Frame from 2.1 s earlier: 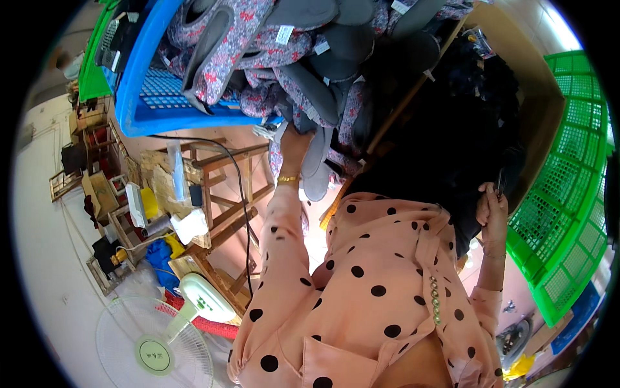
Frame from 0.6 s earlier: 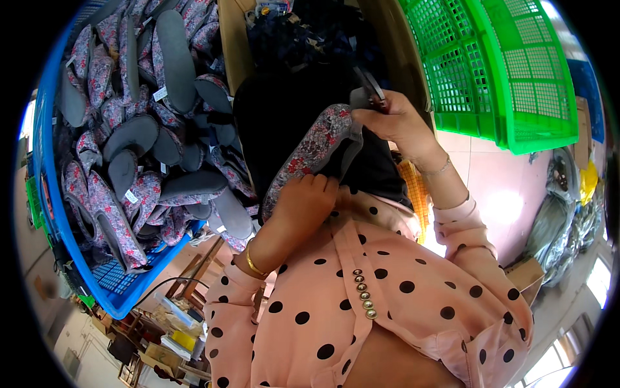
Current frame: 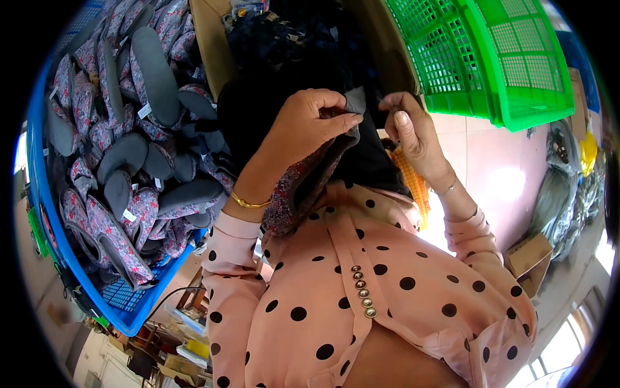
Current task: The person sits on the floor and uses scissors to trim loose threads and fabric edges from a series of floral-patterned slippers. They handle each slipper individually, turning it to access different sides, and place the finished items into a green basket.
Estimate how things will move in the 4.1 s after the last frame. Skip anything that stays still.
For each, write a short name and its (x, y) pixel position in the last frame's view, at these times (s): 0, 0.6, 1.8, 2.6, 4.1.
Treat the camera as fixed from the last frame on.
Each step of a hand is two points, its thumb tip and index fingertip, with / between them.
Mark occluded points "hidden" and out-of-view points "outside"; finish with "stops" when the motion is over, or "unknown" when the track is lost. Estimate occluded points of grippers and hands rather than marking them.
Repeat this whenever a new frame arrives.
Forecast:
floral slipper with grey sole: (302, 179) (304, 177) (323, 162) (326, 142) (389, 239)
small thread-snip scissors: (355, 107) (358, 130) (358, 123) (391, 134) (377, 139)
left hand: (359, 121)/(352, 121) (360, 117)/(350, 122) (323, 138)/(327, 120) (356, 174)/(359, 154) (373, 244)/(383, 211)
right hand: (386, 114)/(383, 112) (357, 138)/(372, 138) (351, 142)/(367, 114) (385, 151)/(398, 138) (372, 165)/(354, 168)

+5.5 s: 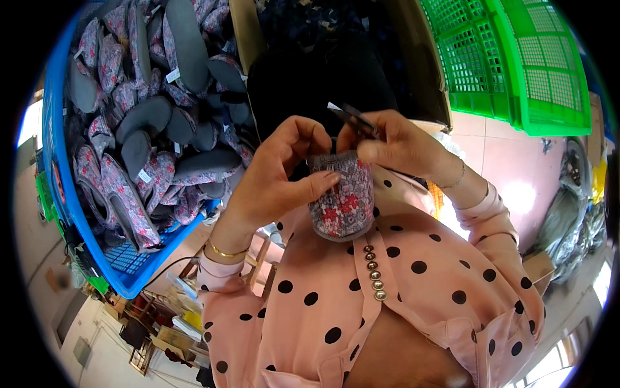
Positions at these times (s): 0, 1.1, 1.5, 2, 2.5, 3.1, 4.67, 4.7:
floral slipper with grey sole: (341, 194) (336, 197) (334, 141) (343, 107) (338, 100) (340, 97) (300, 129) (298, 130)
small thread-snip scissors: (353, 118) (343, 179) (334, 104) (368, 96) (373, 53) (369, 54) (387, 146) (387, 149)
left hand: (335, 181)/(326, 143) (335, 226)/(345, 203) (311, 107)/(304, 93) (308, 96)/(310, 79) (303, 97)/(304, 90) (325, 80)/(323, 73) (252, 113)/(262, 105) (252, 116)/(263, 109)
right hand: (345, 156)/(340, 157) (355, 232)/(337, 195) (337, 115)/(347, 100) (380, 88)/(377, 75) (361, 59)/(358, 59) (355, 61)/(355, 65) (374, 180)/(365, 123) (374, 176)/(364, 121)

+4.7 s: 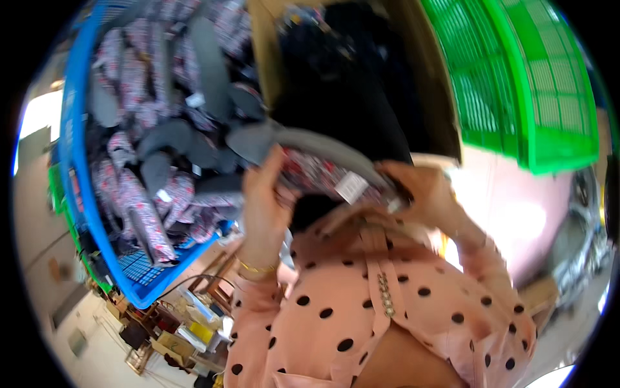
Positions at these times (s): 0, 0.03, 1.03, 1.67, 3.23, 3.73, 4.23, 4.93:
floral slipper with grey sole: (318, 169) (315, 170) (329, 149) (329, 151) (326, 151) (326, 86) (332, 73) (333, 69)
small thread-snip scissors: (397, 187) (397, 190) (424, 142) (425, 140) (421, 136) (410, 101) hidden hidden
left hand: (273, 151)/(283, 143) (273, 155)/(283, 147) (277, 155)/(294, 175) (279, 150)/(295, 173) (276, 150)/(293, 171) (306, 134)/(288, 124) (321, 132)/(309, 109) unknown
right hand: (383, 218)/(378, 165) (384, 214)/(377, 164) (403, 156)/(404, 151) (402, 156)/(405, 146) (399, 152)/(402, 143) (393, 108)/(397, 112) (396, 88)/(394, 99) (398, 85)/(401, 101)

